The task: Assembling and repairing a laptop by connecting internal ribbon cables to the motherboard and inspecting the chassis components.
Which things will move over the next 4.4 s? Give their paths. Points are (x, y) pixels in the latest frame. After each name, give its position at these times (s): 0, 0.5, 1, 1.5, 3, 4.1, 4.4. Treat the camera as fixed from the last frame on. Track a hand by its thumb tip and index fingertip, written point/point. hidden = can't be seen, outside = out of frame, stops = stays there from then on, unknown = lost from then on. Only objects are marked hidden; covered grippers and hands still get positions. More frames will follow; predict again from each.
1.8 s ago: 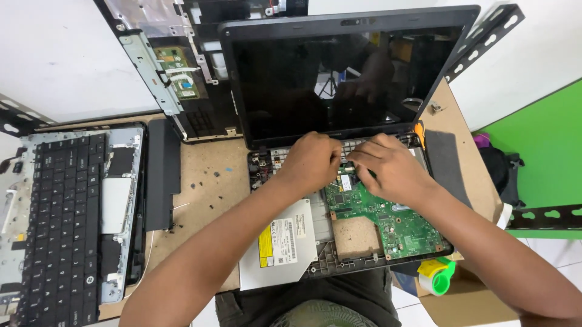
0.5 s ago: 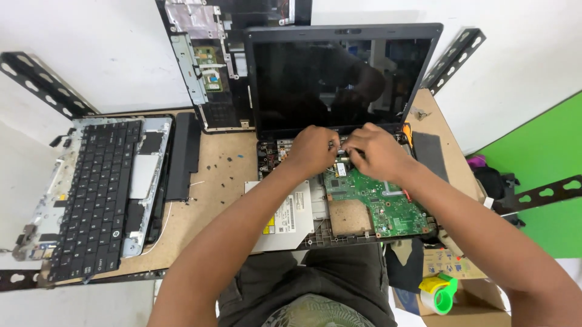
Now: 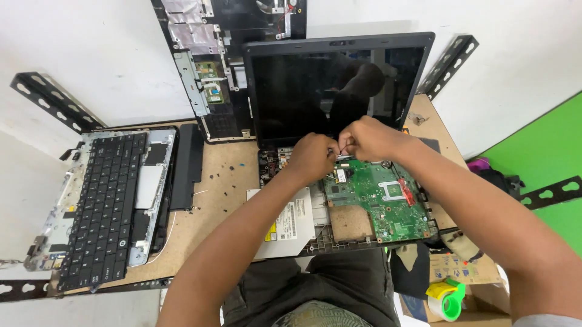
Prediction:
left hand: (334, 154)/(335, 162) (334, 154)/(332, 163) (335, 154)/(333, 162) (335, 156)/(334, 164) (329, 156)/(324, 168) (334, 152)/(335, 157) (334, 151)/(336, 156)

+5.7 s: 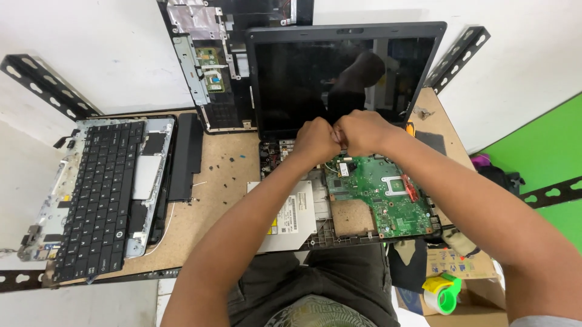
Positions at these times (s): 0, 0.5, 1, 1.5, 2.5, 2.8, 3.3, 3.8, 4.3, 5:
thin laptop cable with connector: (344, 153) (346, 151) (345, 148) (345, 148) (344, 152) (345, 150) (343, 151) (343, 151) (343, 151) (331, 153)
left hand: (338, 142)/(331, 150) (337, 142)/(335, 146) (336, 144)/(340, 147) (337, 145)/(337, 145) (335, 151)/(332, 156) (334, 151)/(331, 157) (333, 146)/(337, 154) (313, 151)/(321, 152) (313, 167)/(322, 162) (322, 152)/(319, 158)
right hand: (350, 147)/(346, 145) (349, 144)/(346, 143) (346, 143)/(344, 143) (342, 144)/(343, 143) (345, 147)/(347, 145) (346, 144)/(349, 143) (352, 131)/(338, 124) (411, 149)/(395, 154) (404, 141)/(430, 174) (340, 151)/(338, 153)

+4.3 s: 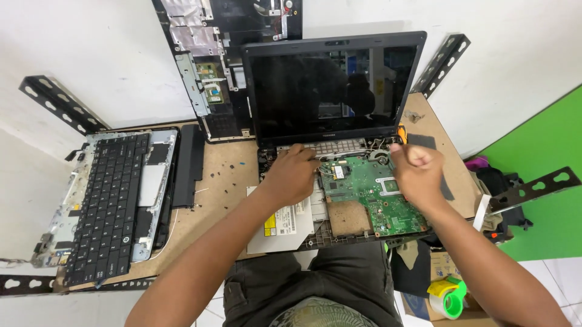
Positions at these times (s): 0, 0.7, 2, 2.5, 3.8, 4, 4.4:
thin laptop cable with connector: (337, 156) (327, 159) (325, 157) (326, 159) (316, 156) stops
left hand: (310, 172)/(318, 167) (319, 158)/(316, 163) (320, 156)/(320, 159) (321, 158)/(320, 157) (305, 146)/(308, 148) (306, 148)/(308, 152) (315, 154)/(310, 162)
right hand: (394, 143)/(420, 173) (336, 156)/(333, 158) (336, 158)/(331, 161) (337, 166)/(331, 162) (332, 159)/(321, 155) (333, 160)/(321, 157) (333, 163)/(324, 160)

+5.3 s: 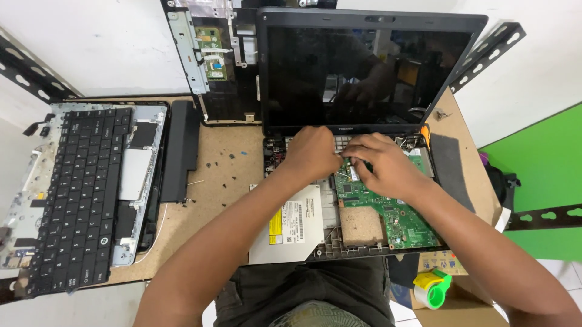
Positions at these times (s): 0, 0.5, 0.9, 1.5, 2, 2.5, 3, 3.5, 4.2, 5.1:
silver optical drive with yellow label: (286, 223) (286, 223) (286, 223) (286, 223) (273, 220) (218, 219) (231, 212) (233, 208) (301, 208) (305, 210)
left hand: (335, 156)/(324, 166) (337, 156)/(334, 160) (336, 153)/(335, 157) (284, 206)/(281, 179) (275, 221)/(240, 177) (202, 213)/(179, 179) (217, 201)/(200, 167) (217, 192)/(203, 184) (265, 212)/(249, 182) (295, 228)/(269, 198)
right hand: (352, 159)/(343, 155) (356, 160)/(343, 161) (358, 164)/(342, 158) (359, 207)/(343, 190) (295, 264)/(300, 227) (386, 212)/(385, 195) (429, 220)/(432, 207) (428, 219)/(430, 209) (430, 220)/(432, 209) (426, 221)/(448, 198)

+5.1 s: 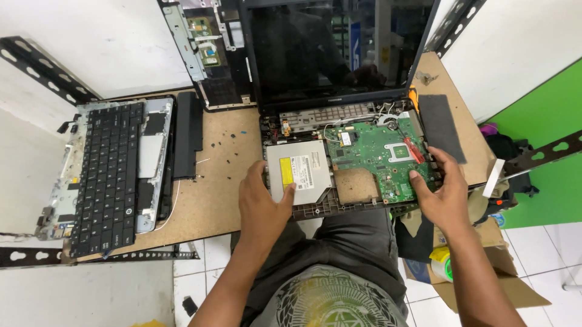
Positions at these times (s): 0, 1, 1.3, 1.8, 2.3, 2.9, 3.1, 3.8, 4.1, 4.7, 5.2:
silver optical drive with yellow label: (297, 172) (299, 172) (299, 171) (300, 171) (300, 171) (308, 169) (309, 169) (315, 163) (302, 167) stops
left hand: (289, 187)/(264, 162) (254, 166)/(245, 159) (254, 168)/(249, 163) (262, 168)/(250, 162) (295, 178)/(258, 149) (316, 180)/(310, 140) (327, 183)/(321, 140) (327, 182)/(323, 136) (267, 159)/(259, 144) (270, 169)/(258, 155) (276, 175)/(257, 157)
right hand: (414, 173)/(432, 148) (414, 173)/(432, 151) (414, 173)/(432, 152) (409, 173)/(429, 153) (415, 171)/(432, 153) (405, 169)/(413, 158) (403, 169)/(411, 158) (408, 166)/(414, 159) (412, 167)/(418, 159) (414, 168)/(418, 159) (327, 178)/(332, 167)

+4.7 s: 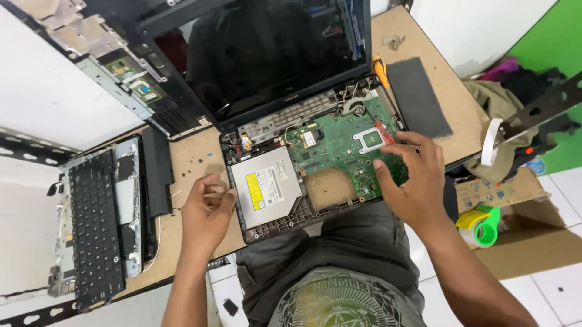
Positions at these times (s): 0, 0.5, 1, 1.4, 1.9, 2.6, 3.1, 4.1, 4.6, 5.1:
left hand: (231, 192)/(219, 179) (231, 202)/(214, 184) (230, 207)/(221, 191) (230, 205)/(220, 195) (224, 205)/(219, 193) (221, 204)/(217, 192) (219, 201)/(217, 189) (211, 205)/(213, 192) (217, 205)/(216, 193) (211, 212)/(211, 196)
right hand: (377, 161)/(380, 150) (288, 190)/(294, 175) (287, 202)/(292, 173) (284, 202)/(292, 177) (288, 202)/(293, 177) (287, 201)/(297, 178) (288, 200)/(298, 174) (392, 143)/(398, 133) (391, 145)/(395, 133) (390, 149)/(396, 133)

